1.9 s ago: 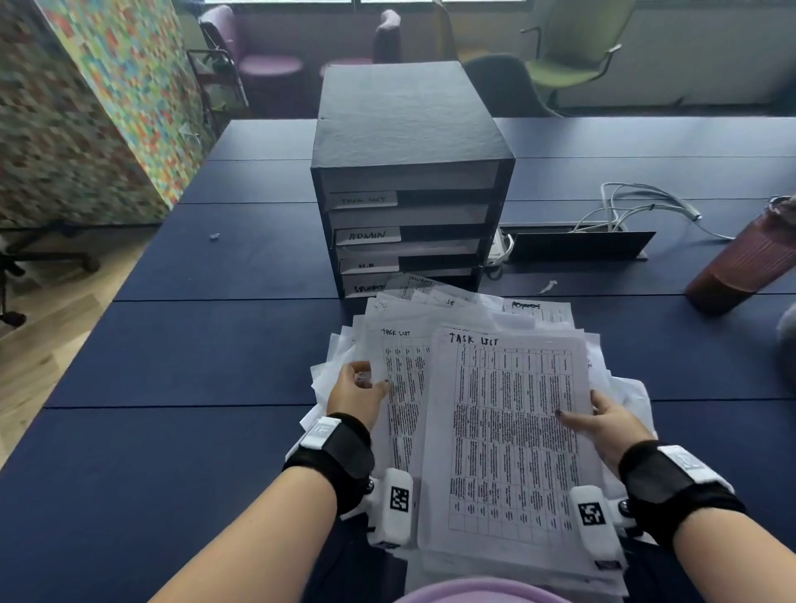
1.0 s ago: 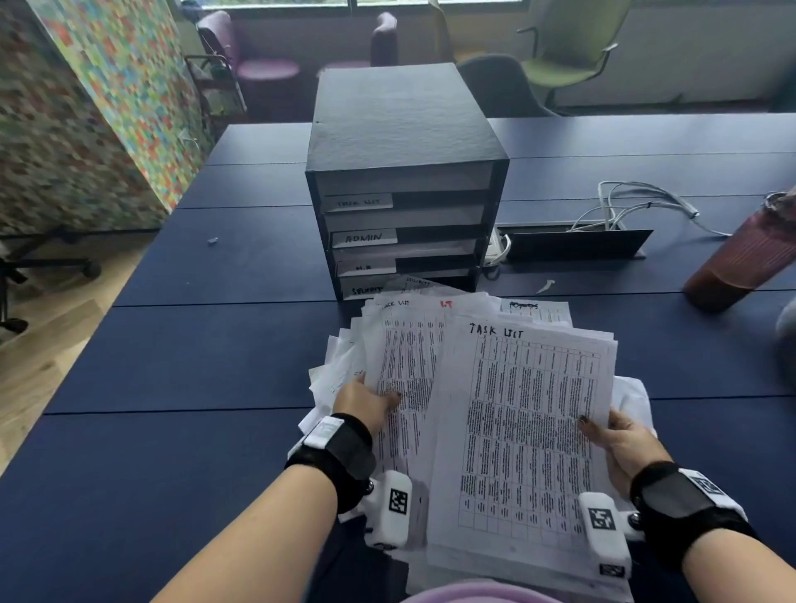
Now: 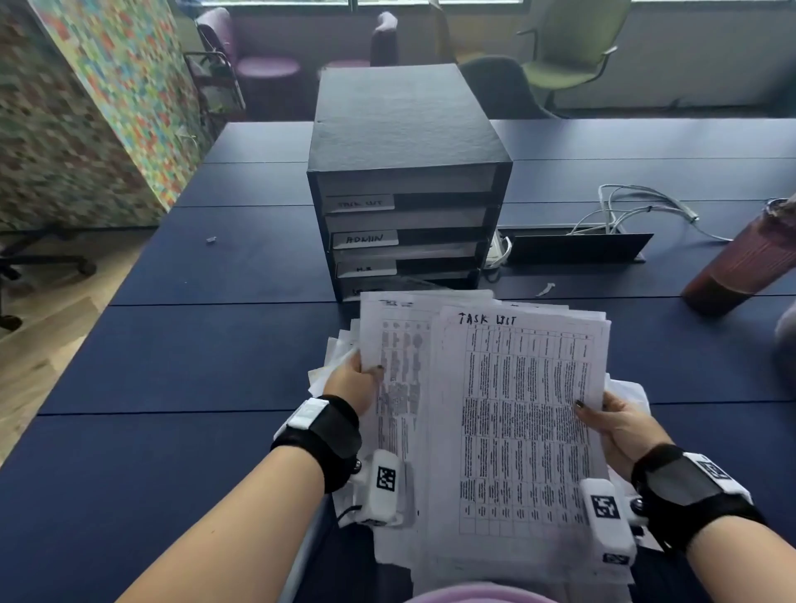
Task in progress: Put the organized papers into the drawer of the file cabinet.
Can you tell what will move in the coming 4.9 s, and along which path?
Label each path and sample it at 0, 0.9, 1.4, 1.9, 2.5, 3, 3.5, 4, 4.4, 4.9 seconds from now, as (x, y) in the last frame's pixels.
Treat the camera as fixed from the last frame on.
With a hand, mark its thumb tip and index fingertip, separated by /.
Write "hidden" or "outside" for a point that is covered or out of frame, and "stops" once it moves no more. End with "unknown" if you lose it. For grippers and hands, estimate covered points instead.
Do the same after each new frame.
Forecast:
stack of papers headed TASK LIST: (516, 435) (505, 450) (506, 453) (508, 451) (518, 481) (532, 464) (565, 438) (543, 445) stops
printed sheet marked HR: hidden (403, 363) (402, 355) (481, 303) (458, 398) (415, 385) (370, 414) (412, 423) (408, 428) (403, 429)
left hand: (378, 365)/(382, 354) (391, 380)/(397, 379) (379, 380)/(378, 377) (396, 334)/(408, 330) (339, 375)/(354, 379) (303, 376)/(319, 360) (279, 348)/(300, 337) (385, 333)/(394, 320) (356, 368)/(343, 354) (352, 396)/(346, 383)
right hand: (572, 417)/(557, 386) (551, 400)/(557, 392) (554, 422)/(556, 404) (560, 427)/(560, 405) (560, 428)/(558, 405) (564, 407)/(572, 395) (617, 407)/(615, 386) (579, 419)/(579, 407) (570, 427)/(574, 410) (583, 437)/(576, 416)

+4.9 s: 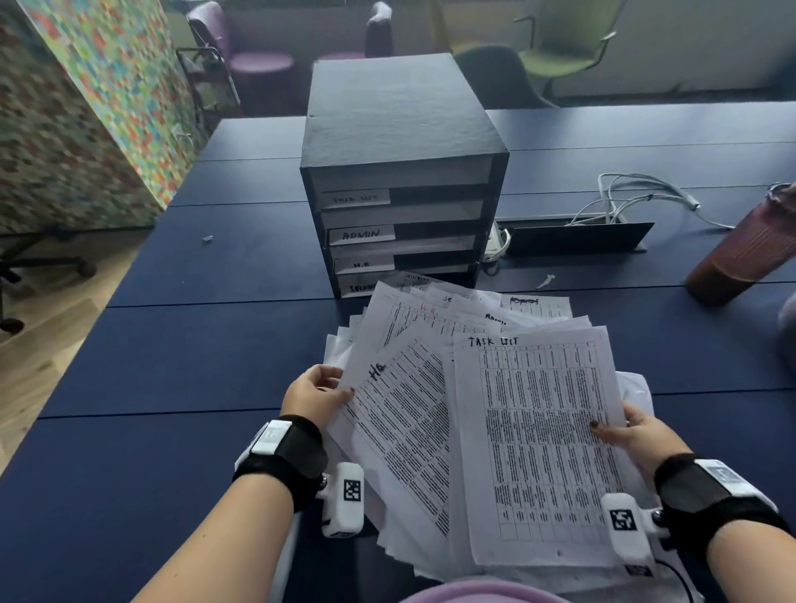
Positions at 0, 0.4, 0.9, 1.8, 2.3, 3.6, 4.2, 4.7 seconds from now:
stack of papers headed TASK LIST: (541, 441) (555, 432) (557, 442) (557, 445) (548, 439) (520, 441) (525, 435) (531, 439)
printed sheet marked HR: (404, 425) (426, 426) (449, 425) (457, 448) (424, 412) stops
printed sheet marked Security: hidden (361, 356) (361, 356) (361, 356) (366, 354) (353, 334) (332, 319) (339, 316)
left hand: (352, 393)/(346, 380) (394, 376)/(405, 366) (432, 392)/(432, 398) (467, 393)/(468, 385) (340, 381)/(321, 367) (289, 297)/(302, 298) (352, 309)/(358, 288) (421, 329)/(418, 305)
right hand: (584, 430)/(578, 408) (598, 429)/(595, 401) (608, 438)/(599, 415) (606, 437)/(603, 422) (594, 430)/(593, 409) (568, 431)/(563, 411) (577, 432)/(569, 409) (584, 429)/(579, 410)

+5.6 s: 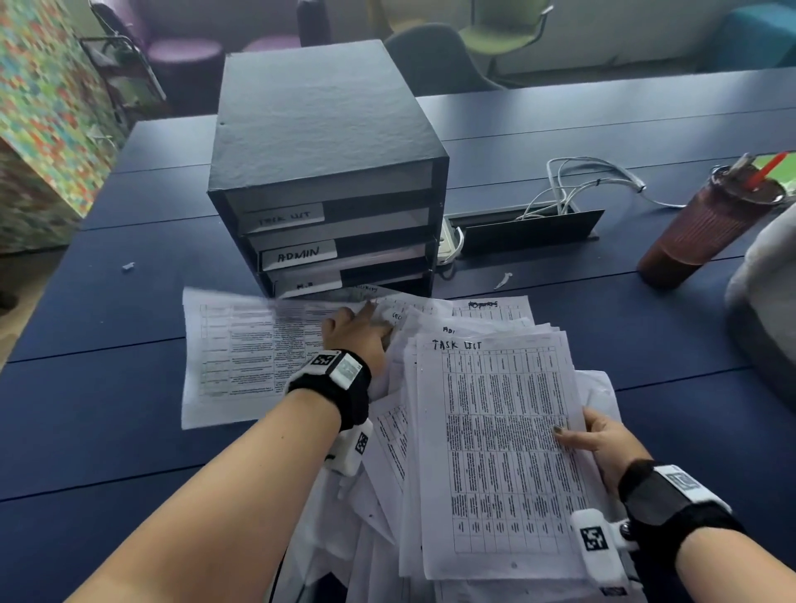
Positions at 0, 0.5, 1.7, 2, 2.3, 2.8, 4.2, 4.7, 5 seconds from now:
stack of papers headed TASK LIST: (500, 450) (502, 451) (570, 444) (549, 424) (502, 431) (510, 456) stops
printed sheet marked Security: (267, 354) (267, 317) (354, 412) (370, 423) (389, 425) hidden hidden hidden hidden
printed sheet with red ADMIN IT heading: hidden hidden hidden hidden hidden hidden (336, 366) (341, 357) (343, 332)
left hand: (375, 343)/(391, 337) (389, 306)/(408, 292) (260, 378)/(268, 335) (275, 410)/(303, 353) (368, 427)/(367, 366) (302, 407)/(291, 404) (307, 441)/(332, 417) (330, 395)/(333, 401) (314, 372)/(319, 374)
right hand: (544, 431)/(544, 415) (544, 432)/(543, 412) (634, 445)/(623, 420) (607, 431)/(595, 397) (560, 420)/(555, 396) (558, 442)/(560, 418) (563, 440)/(560, 424) (558, 442)/(558, 421) (564, 449)/(558, 421)

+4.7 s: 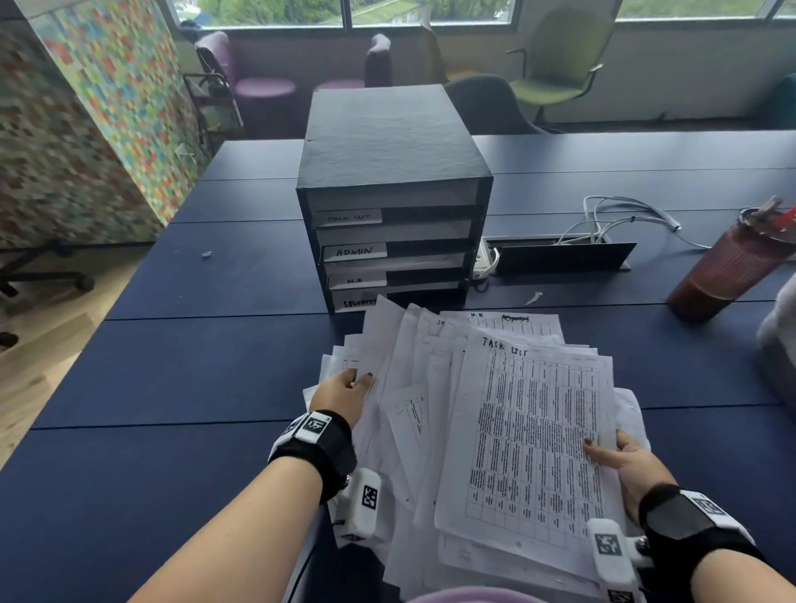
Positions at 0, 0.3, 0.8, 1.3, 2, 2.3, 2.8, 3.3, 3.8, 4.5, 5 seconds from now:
stack of papers headed TASK LIST: (529, 448) (527, 448) (529, 452) (569, 459) (573, 460) (578, 461) (570, 464) (577, 467) (574, 465) (591, 449) (562, 442)
printed sheet with red ADMIN IT heading: (379, 346) (383, 323) (425, 224) (469, 421) (474, 434) (482, 435) (430, 369) (458, 387) (446, 395) (457, 382) (435, 387)
printed sheet marked ADMIN: hidden hidden (406, 160) (489, 311) (483, 317) (483, 317) (483, 317) (483, 317) (483, 317) (521, 486) (450, 529)
left hand: (367, 374)/(369, 380) (357, 351)/(360, 355) (336, 244)/(350, 243) (447, 449)/(440, 447) (407, 410)/(395, 396) (423, 428)/(395, 384) (370, 339)/(364, 309) (407, 388)/(411, 388) (357, 404)/(372, 386) (383, 392)/(352, 369) (376, 383)/(371, 370)
right hand: (575, 444)/(576, 429) (580, 447)/(576, 427) (582, 449)/(576, 427) (582, 447)/(580, 430) (570, 446)/(575, 429) (574, 449)/(575, 431) (589, 462)/(575, 433) (572, 451)/(574, 430) (582, 461)/(574, 430) (591, 448)/(580, 431) (583, 429)/(574, 412)

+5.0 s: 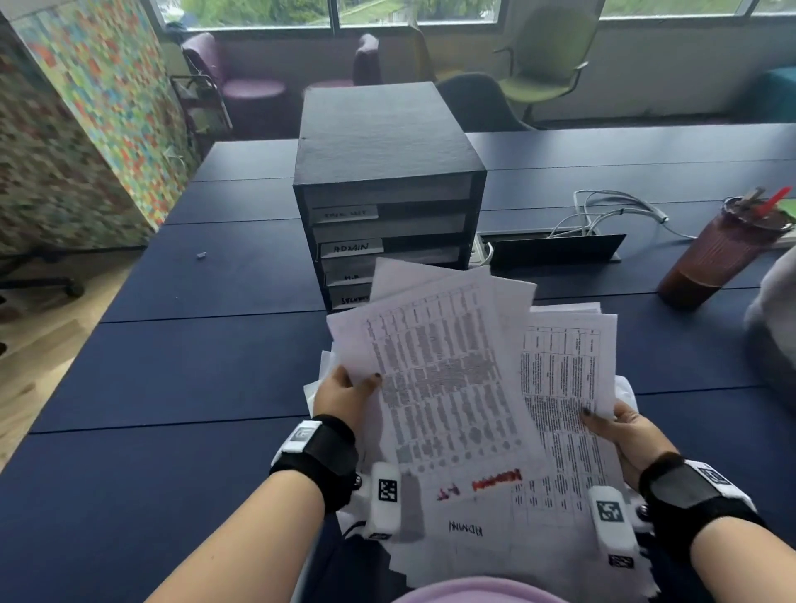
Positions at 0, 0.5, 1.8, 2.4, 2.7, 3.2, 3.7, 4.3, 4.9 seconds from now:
stack of papers headed TASK LIST: (560, 429) (561, 405) (527, 434) (526, 433) (539, 430) (555, 408) (526, 430) stops
printed sheet with red ADMIN IT heading: (435, 379) (364, 381) hidden hidden hidden hidden hidden hidden hidden
printed sheet marked ADMIN: (454, 516) (395, 299) hidden hidden hidden hidden hidden hidden hidden
printed sheet with bold Admin heading: hidden hidden (357, 384) (335, 297) (364, 259) (422, 392) (412, 398) stops
printed sheets with red TASK LIST heading: hidden hidden hidden hidden hidden hidden (339, 428) (344, 412) (481, 237)
left hand: (376, 377)/(371, 364) (307, 379)/(306, 363) (345, 385)/(337, 390) (256, 289)/(266, 279) (269, 270)/(273, 259) (379, 395)/(382, 389) (341, 385)/(326, 383) (346, 352)/(333, 363) (400, 275)/(403, 279)
right hand: (580, 415)/(570, 399) (615, 393)/(610, 378) (574, 433)/(571, 417) (576, 436)/(569, 419) (578, 438)/(581, 413) (599, 417)/(600, 398) (571, 417)/(567, 410) (557, 415)/(565, 417) (563, 418)/(565, 415)

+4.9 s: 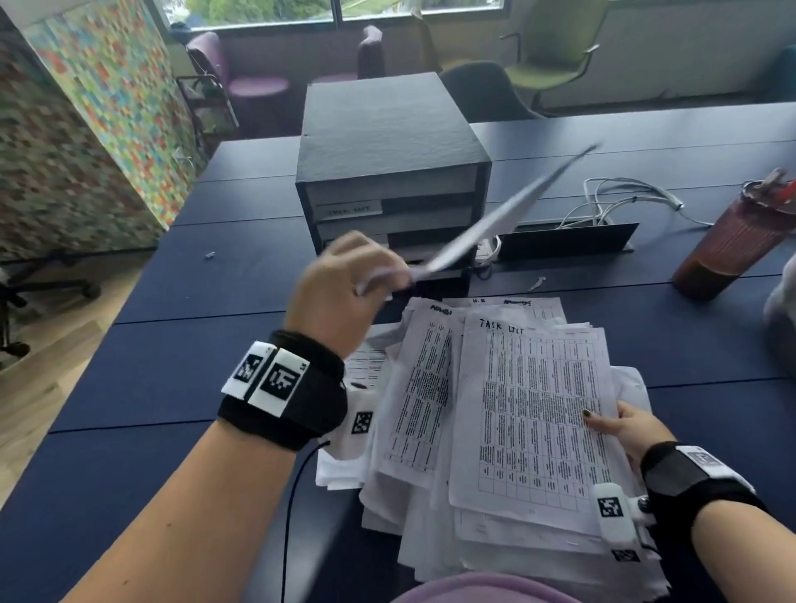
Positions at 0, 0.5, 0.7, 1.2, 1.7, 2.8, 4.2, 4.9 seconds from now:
stack of papers headed TASK LIST: (532, 425) (535, 492) (535, 492) (567, 438) (587, 402) (528, 430) (572, 421) (540, 431)
printed sheets with red TASK LIST heading: (485, 230) (444, 385) (443, 385) (425, 376) (361, 394) (404, 413) hidden hidden
printed sheets with small red mark: (361, 370) (361, 370) (361, 370) (361, 370) hidden (359, 380) (353, 343) (413, 404)
left hand: (403, 272)/(406, 275) (337, 419)/(349, 393) (328, 403)/(344, 382) (328, 391)/(338, 379) (246, 374)/(253, 363) (352, 374)/(342, 377) (279, 362)/(292, 354) (333, 396)/(338, 394)
right hand: (574, 412)/(577, 409) (573, 416)/(576, 408) (582, 418)/(579, 406) (581, 408)/(587, 394) (639, 395)/(636, 377) (576, 420)/(573, 415) (620, 428)/(620, 413) (590, 425)/(593, 405)

